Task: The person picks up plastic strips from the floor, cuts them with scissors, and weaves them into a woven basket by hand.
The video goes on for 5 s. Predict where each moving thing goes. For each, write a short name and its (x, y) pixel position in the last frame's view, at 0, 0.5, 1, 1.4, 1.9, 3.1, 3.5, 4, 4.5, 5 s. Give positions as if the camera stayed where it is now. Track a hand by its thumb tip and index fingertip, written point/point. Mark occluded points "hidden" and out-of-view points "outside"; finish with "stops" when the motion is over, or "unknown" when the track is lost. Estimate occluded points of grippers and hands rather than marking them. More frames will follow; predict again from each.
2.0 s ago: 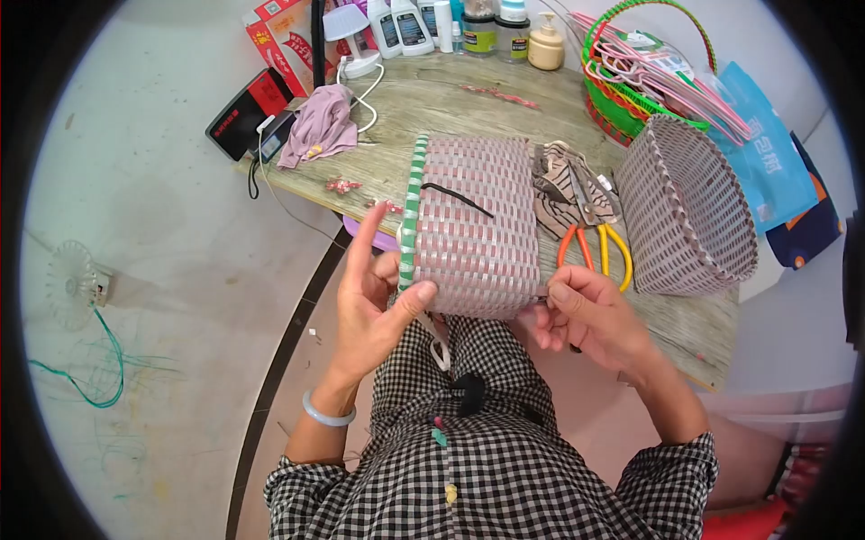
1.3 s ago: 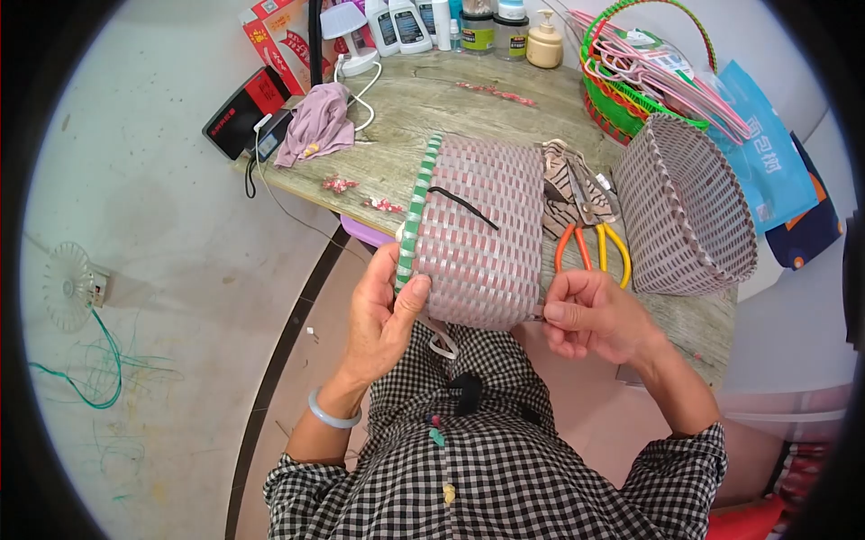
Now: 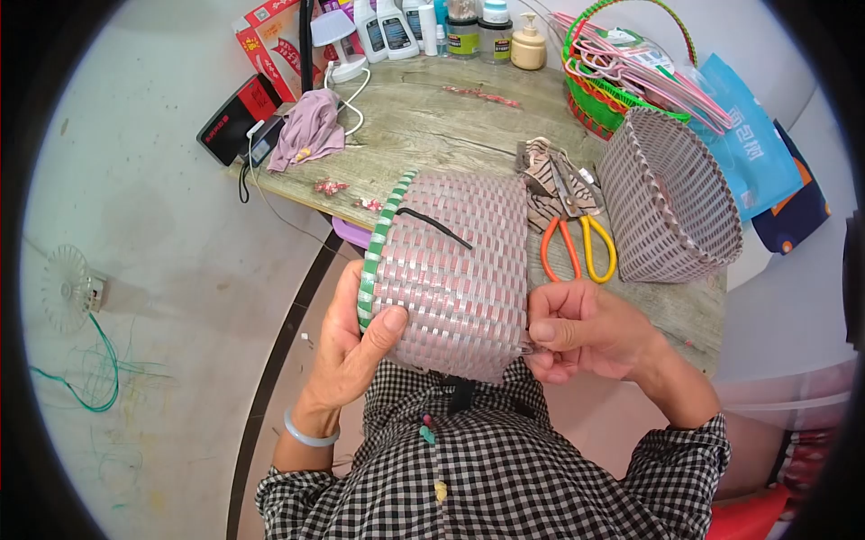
woven basket with green rim: (449, 274) (446, 273) (446, 371) (453, 366) (448, 361) (437, 351) (433, 353) (391, 350) (435, 192) (451, 121)
left hand: (403, 308)/(399, 269) (397, 297)/(397, 264) (401, 346)/(418, 314) (416, 340)/(426, 319) (414, 342)/(420, 312) (415, 360)/(403, 328) (405, 364)/(397, 332) (352, 369)/(339, 317) (450, 203)/(429, 123) (473, 160)/(492, 114)
right hand: (540, 324)/(548, 337) (534, 307)/(542, 315) (517, 375)/(509, 357) (498, 353)/(507, 338) (497, 348)/(494, 331) (495, 346)/(498, 339) (494, 356)/(494, 349) (520, 334)/(505, 330) (518, 330)/(515, 330) (519, 347)/(517, 346)

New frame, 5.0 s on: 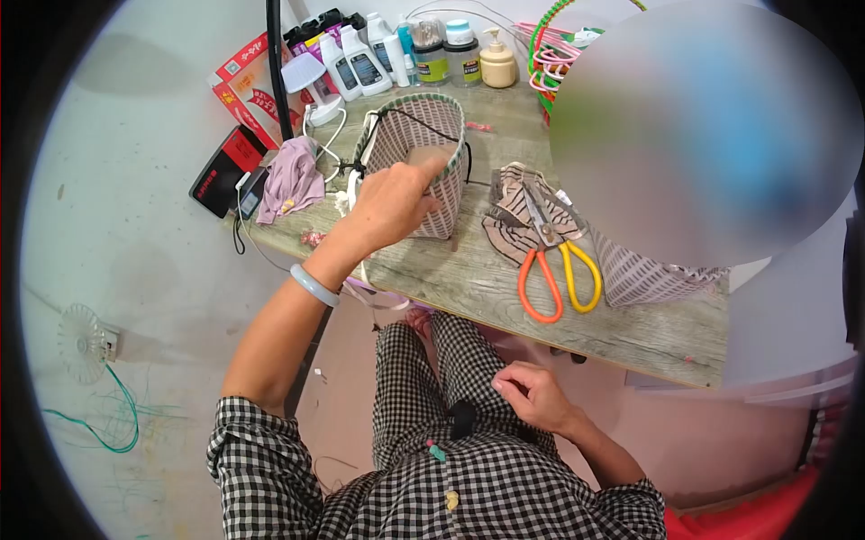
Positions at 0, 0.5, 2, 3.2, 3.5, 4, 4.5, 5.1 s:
long plastic strip: hidden hidden (389, 452) (340, 461) (322, 452) (352, 437) (361, 448) (358, 461)
left hand: (433, 205)/(447, 155) (339, 238)/(333, 221) (419, 466)/(422, 468) (340, 396)/(342, 390) (334, 442)/(338, 439) (366, 480)/(370, 478) (385, 513)/(386, 510) (325, 467)/(325, 462)
right hand: (499, 385)/(498, 383) (474, 380)/(475, 378) (448, 370)/(452, 369) (380, 372)/(386, 378) (331, 396)/(334, 406) (291, 309)/(285, 321) (323, 310)/(313, 309) (338, 361)/(326, 359)

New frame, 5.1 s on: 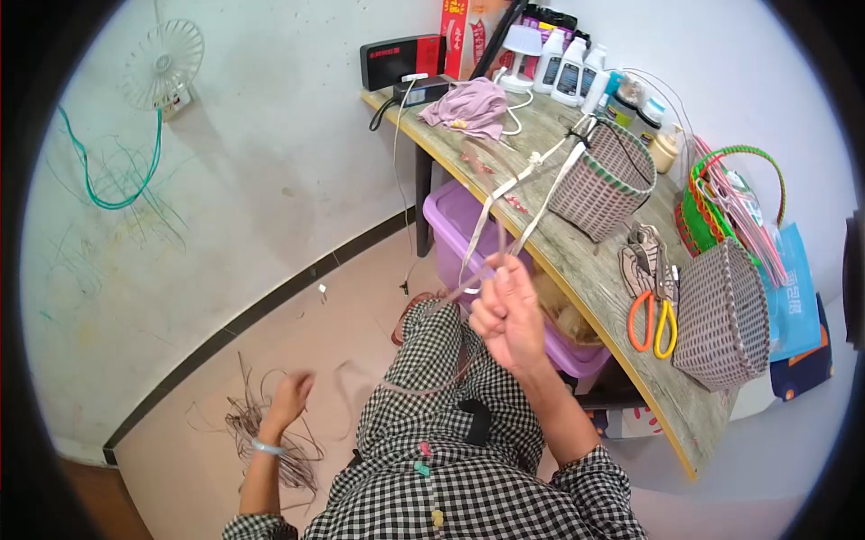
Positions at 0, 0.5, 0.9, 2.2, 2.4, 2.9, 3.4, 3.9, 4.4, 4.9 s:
orange and yellow scissors: (654, 296) (654, 296) (654, 296) (663, 297) (668, 306) (647, 362) (626, 366) (638, 368) (651, 374) (650, 369)
long plastic strip: (439, 387) (388, 316) (490, 392) (534, 397) (542, 396) (573, 414) (577, 420) (572, 415) (569, 419) (583, 422)
left hand: (311, 380)/(311, 375) (414, 120)/(420, 149) (502, 263)/(488, 284) (619, 278)/(620, 302) (622, 275)/(621, 303) (640, 297)/(645, 309) (645, 312)/(645, 316) (647, 319)/(644, 327) (649, 322)/(647, 330) (658, 314)/(652, 323)
right hand: (507, 270)/(492, 261) (401, 395)/(393, 390) (505, 322)/(497, 268) (657, 328)/(673, 310) (661, 337)/(677, 328) (657, 375)/(633, 389) (617, 380)/(613, 389) (634, 384)/(627, 396) (652, 380)/(642, 404) (653, 375)/(637, 394)

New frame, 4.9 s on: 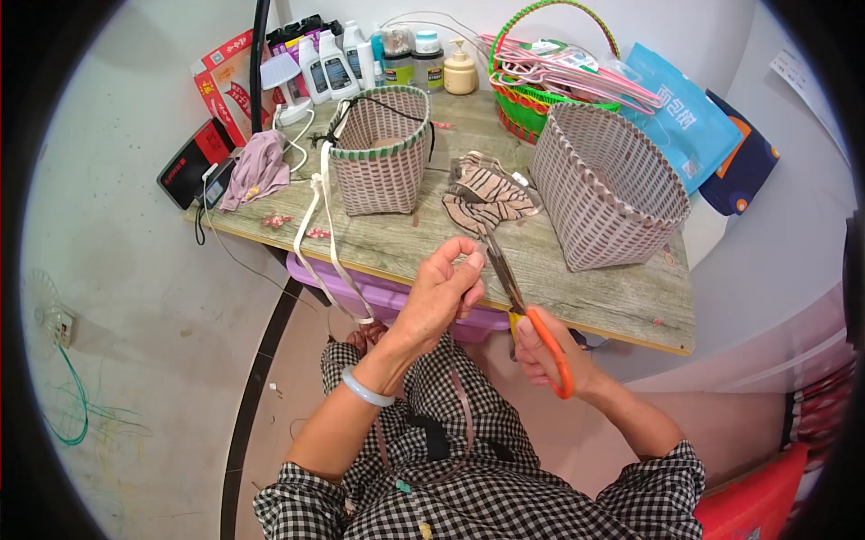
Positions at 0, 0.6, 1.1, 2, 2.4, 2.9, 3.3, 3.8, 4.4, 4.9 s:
orange and yellow scissors: (520, 308) (515, 312) (530, 316) (562, 295) (555, 244) (545, 250) (548, 268) (516, 359) (513, 345) (517, 342)
long plastic strip: (466, 409) (472, 407) (456, 408) (465, 407) (442, 420) (435, 430) (433, 417) (445, 420) (450, 413) (450, 411)
left hand: (482, 252)/(486, 263) (488, 262)/(493, 267) (480, 268)/(490, 274) (489, 263)/(504, 267) (497, 296)/(503, 302) (483, 298)/(492, 309) (454, 291)/(464, 300) (456, 303)/(464, 318) (458, 294)/(469, 306) (464, 296)/(473, 305)
right hand: (519, 318)/(523, 341) (512, 323)/(515, 341) (538, 329)/(546, 350) (541, 325)/(556, 332) (506, 273)/(531, 261) (513, 257)/(539, 246) (528, 282)/(548, 291) (515, 368)/(529, 389) (504, 358)/(528, 376) (503, 355)/(533, 371)

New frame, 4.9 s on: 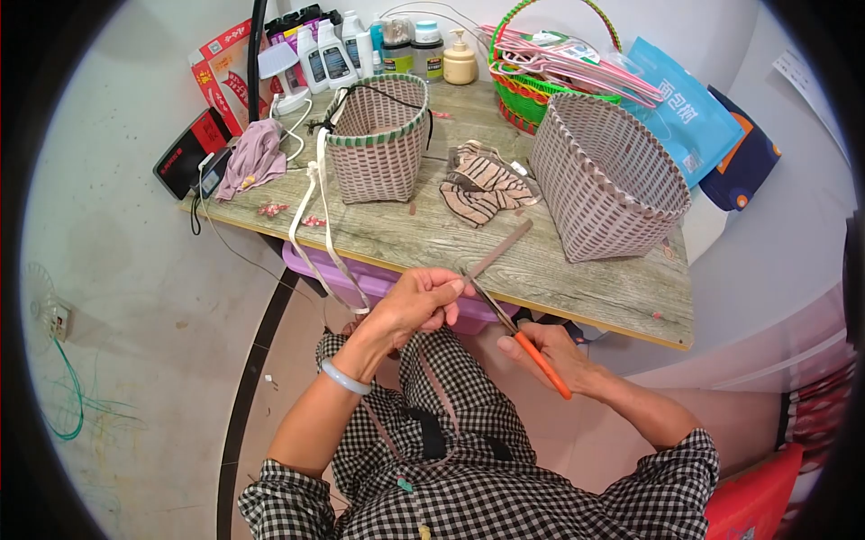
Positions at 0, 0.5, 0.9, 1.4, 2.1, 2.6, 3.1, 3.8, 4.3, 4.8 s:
orange and yellow scissors: (515, 331) (519, 324) (509, 325) (522, 324) (537, 327) (552, 291) (561, 224) (547, 338) (530, 333) (530, 326)
long plastic strip: (446, 402) (422, 406) (430, 411) (428, 411) (460, 359) (425, 384) (397, 409) (446, 370) (451, 374) (420, 370)
left hand: (461, 285)/(470, 294) (454, 278)/(469, 288) (475, 273)/(487, 288) (480, 270)/(494, 280) (482, 283)/(488, 293) (488, 285)/(497, 303) (461, 311)/(465, 334) (471, 279)/(477, 299) (473, 281)/(479, 302) (468, 279)/(475, 295)
right hand: (501, 345)/(530, 363) (508, 341)/(528, 359) (497, 336)/(512, 357) (512, 333)/(526, 360) (525, 346)/(555, 355) (525, 318)/(545, 318) (528, 242)/(557, 241) (547, 350)/(552, 371) (528, 343)/(531, 365) (531, 332)/(527, 358)

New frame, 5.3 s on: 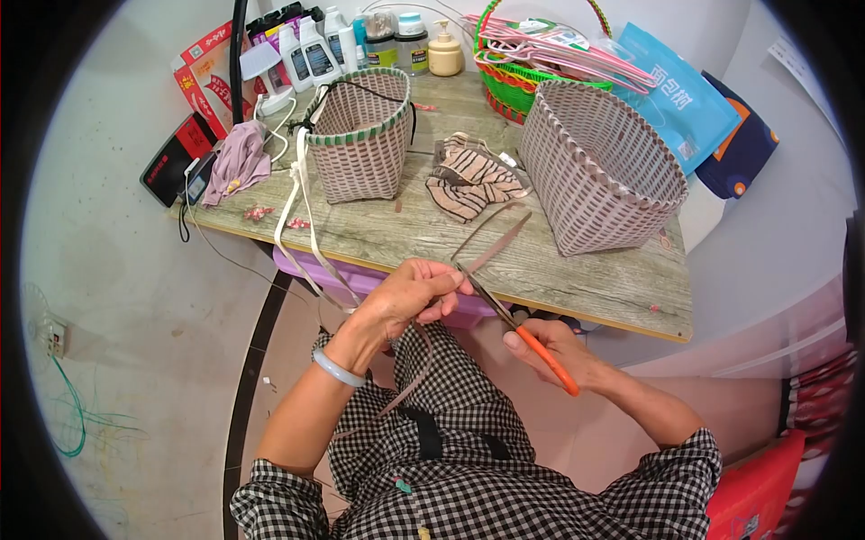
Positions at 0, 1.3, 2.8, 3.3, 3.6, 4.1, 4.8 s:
orange and yellow scissors: (515, 325) (504, 319) (534, 325) (532, 260) (536, 224) (538, 255) (513, 330)
long plastic strip: (419, 378) (430, 403) (395, 375) (394, 391) (366, 402) (384, 378) (399, 375)
left hand: (460, 276)/(468, 292) (458, 261)/(472, 279) (465, 283)/(472, 295) (480, 294)/(483, 263) (437, 299)/(439, 316) (448, 284)/(454, 300) (449, 281)/(461, 289)
right hand: (507, 339)/(515, 357) (486, 335)/(508, 339) (519, 347)/(560, 348) (492, 290)/(511, 273) (513, 244)/(536, 239) (520, 281)/(543, 288) (508, 342)/(519, 364)

